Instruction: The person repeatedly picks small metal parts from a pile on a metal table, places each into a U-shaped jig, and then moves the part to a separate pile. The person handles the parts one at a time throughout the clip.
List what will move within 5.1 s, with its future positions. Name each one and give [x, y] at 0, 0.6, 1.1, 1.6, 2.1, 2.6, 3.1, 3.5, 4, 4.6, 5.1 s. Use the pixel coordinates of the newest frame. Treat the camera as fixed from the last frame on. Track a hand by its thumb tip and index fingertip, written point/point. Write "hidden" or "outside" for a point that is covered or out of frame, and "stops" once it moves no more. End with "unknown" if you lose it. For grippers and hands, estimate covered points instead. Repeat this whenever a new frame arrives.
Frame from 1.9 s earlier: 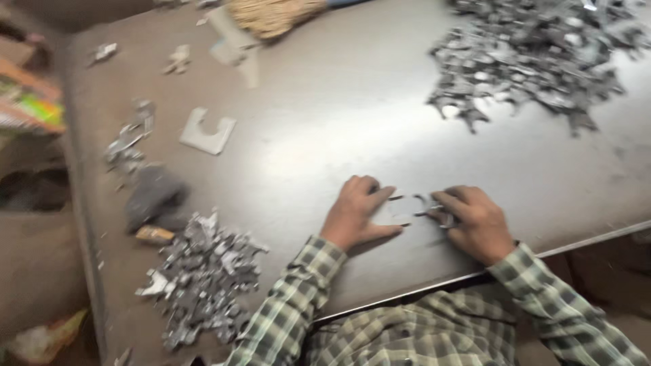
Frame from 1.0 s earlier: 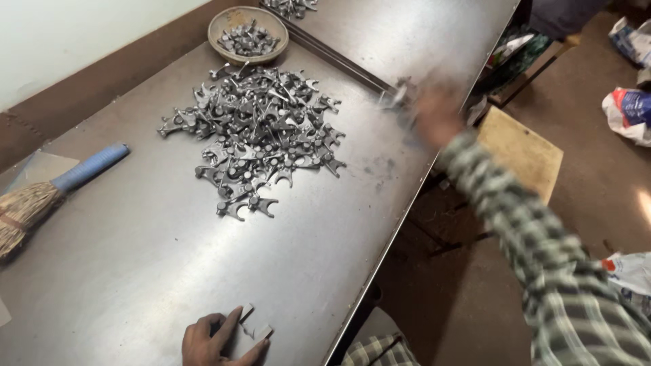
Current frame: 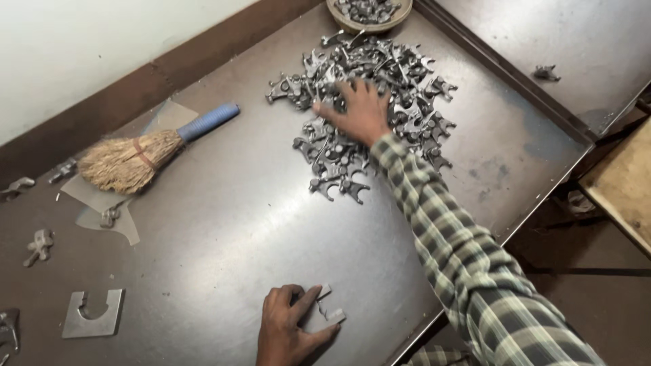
metal shift fork: hidden [356, 287] [350, 292] [358, 302] [353, 306] [351, 305] [352, 301] [282, 350] outside stops
metal shift fork: hidden [314, 263] [314, 263] [314, 263] [314, 263] [314, 263] [314, 263] [314, 263] [330, 268] [342, 306] hidden
left hand: [334, 330]/[319, 285] [335, 343]/[324, 300] [335, 346]/[321, 304] [333, 346]/[318, 303] [336, 344]/[320, 302] [334, 343]/[319, 302] [333, 341]/[318, 299] [337, 342]/[317, 321] [331, 344]/[317, 301] stops
right hand: [313, 107]/[335, 81] [312, 229]/[309, 200] [349, 302]/[341, 288] [363, 315]/[357, 291] [356, 316]/[351, 298] [353, 316]/[347, 299] [352, 314]/[346, 297] outside/[284, 332] [330, 284]/[326, 267] [347, 318]/[337, 303] [348, 273]/[355, 254]

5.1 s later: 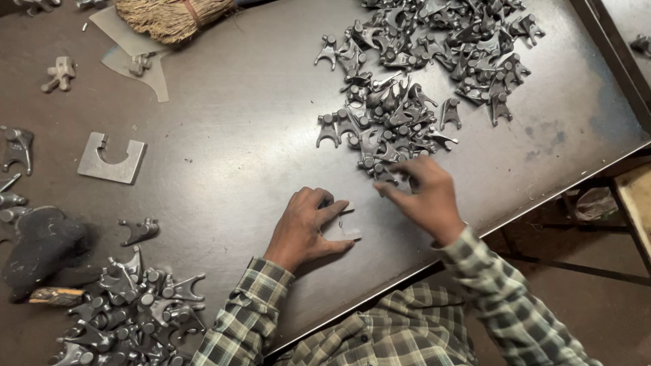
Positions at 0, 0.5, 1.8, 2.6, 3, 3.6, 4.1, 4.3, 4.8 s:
metal shift fork: [386, 174] [392, 177] [362, 221] [409, 187] [390, 230] [477, 184] [427, 206] [400, 227] [381, 233]
metal shift fork: hidden hidden hidden [395, 179] [367, 218] [458, 188] hidden hidden hidden
metal shift fork: hidden hidden hidden hidden [413, 163] [413, 163] [403, 196] [378, 214] [363, 219]
right hand: [382, 186]/[394, 170] [386, 184]/[389, 168] [366, 227]/[363, 204] [396, 183]/[401, 164] [381, 228]/[372, 205] [442, 186]/[451, 174] [406, 200]/[412, 184] [385, 222]/[386, 205] [383, 226]/[361, 203]

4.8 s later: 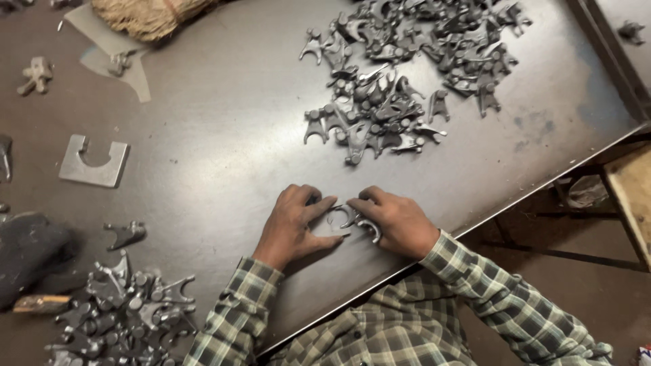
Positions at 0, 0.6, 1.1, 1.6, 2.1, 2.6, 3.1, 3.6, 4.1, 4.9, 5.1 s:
metal shift fork: [351, 216] outside hidden hidden hidden hidden hidden hidden hidden hidden hidden
metal shift fork: [356, 144] [356, 144] [358, 155] [375, 197] [356, 215] [376, 196] hidden hidden hidden hidden hidden
metal shift fork: hidden hidden hidden hidden hidden [373, 143] [374, 145] [363, 195] [345, 215] [435, 178] [415, 211]
metal shift fork: hidden hidden hidden hidden hidden hidden hidden hidden hidden [414, 172] [390, 201]
right hand: [372, 222]/[349, 199] outside [363, 158]/[373, 144] [378, 206]/[374, 185] [364, 223]/[356, 204] [378, 194]/[371, 183] [395, 156]/[372, 130] [373, 202]/[374, 179] [356, 221]/[348, 202] [413, 178]/[421, 160] [396, 214]/[399, 193]

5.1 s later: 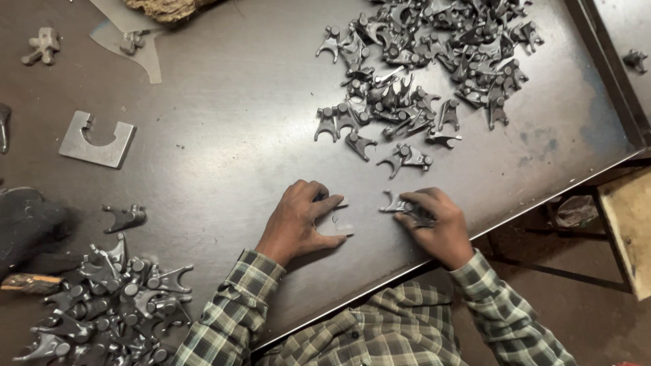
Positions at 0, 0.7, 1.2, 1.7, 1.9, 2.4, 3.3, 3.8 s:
metal shift fork: [422, 216] [414, 212] [443, 168] [410, 220] [385, 223] [389, 221] [370, 221] hidden
metal shift fork: [417, 159] [417, 159] [425, 160] [385, 211] [363, 216] [363, 214] [345, 221] [558, 127]
right hand: [401, 217]/[407, 197] [391, 220]/[385, 204] [428, 167]/[428, 147] [396, 217]/[394, 199] [376, 223]/[371, 204] [373, 224]/[368, 201] [353, 231]/[352, 211] [540, 149]/[564, 114]

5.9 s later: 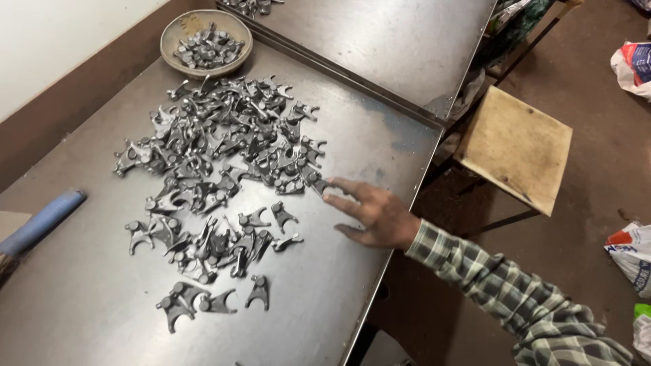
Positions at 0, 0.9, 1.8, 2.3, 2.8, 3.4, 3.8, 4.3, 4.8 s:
metal shift fork: [258, 292] [258, 292] [258, 292] [251, 304] outside [253, 359] outside stops
metal shift fork: [217, 302] [210, 313] outside [273, 293] [285, 302] [300, 314] [308, 305] stops
metal shift fork: [287, 242] [287, 242] [287, 242] [287, 242] [287, 242] [287, 242] [279, 248] [273, 358] [266, 362]
right hand: [340, 226]/[328, 195] [199, 334]/[185, 311] outside [266, 305]/[250, 292] outside [300, 322]/[287, 296] [277, 262]/[259, 244] outside/[259, 355] outside/[252, 357]

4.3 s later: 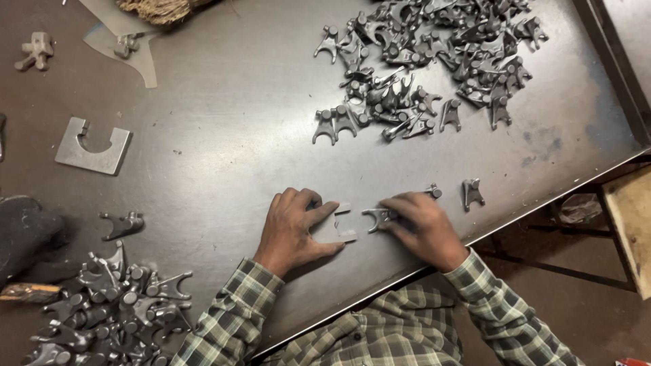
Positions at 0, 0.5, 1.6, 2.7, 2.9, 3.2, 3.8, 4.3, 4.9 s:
metal shift fork: [429, 193] [429, 193] [429, 193] [429, 193] [429, 193] [429, 193] [429, 193] [434, 195] [532, 168]
metal shift fork: [472, 193] [472, 193] [472, 193] [472, 193] [472, 193] [472, 193] [473, 193] [452, 143] [452, 143]
metal shift fork: [324, 126] [324, 126] [374, 213] hidden hidden hidden hidden hidden hidden
metal shift fork: [345, 121] [345, 121] [345, 121] [339, 168] [376, 197] [364, 220] [418, 196] [412, 195] [505, 185]
right hand: [385, 226]/[385, 206] [382, 219]/[377, 204] [382, 221]/[376, 202] [349, 185]/[351, 167] [385, 201]/[377, 189] [380, 226]/[370, 209] [449, 193]/[467, 161] [402, 198]/[423, 173] [526, 141]/[500, 146]

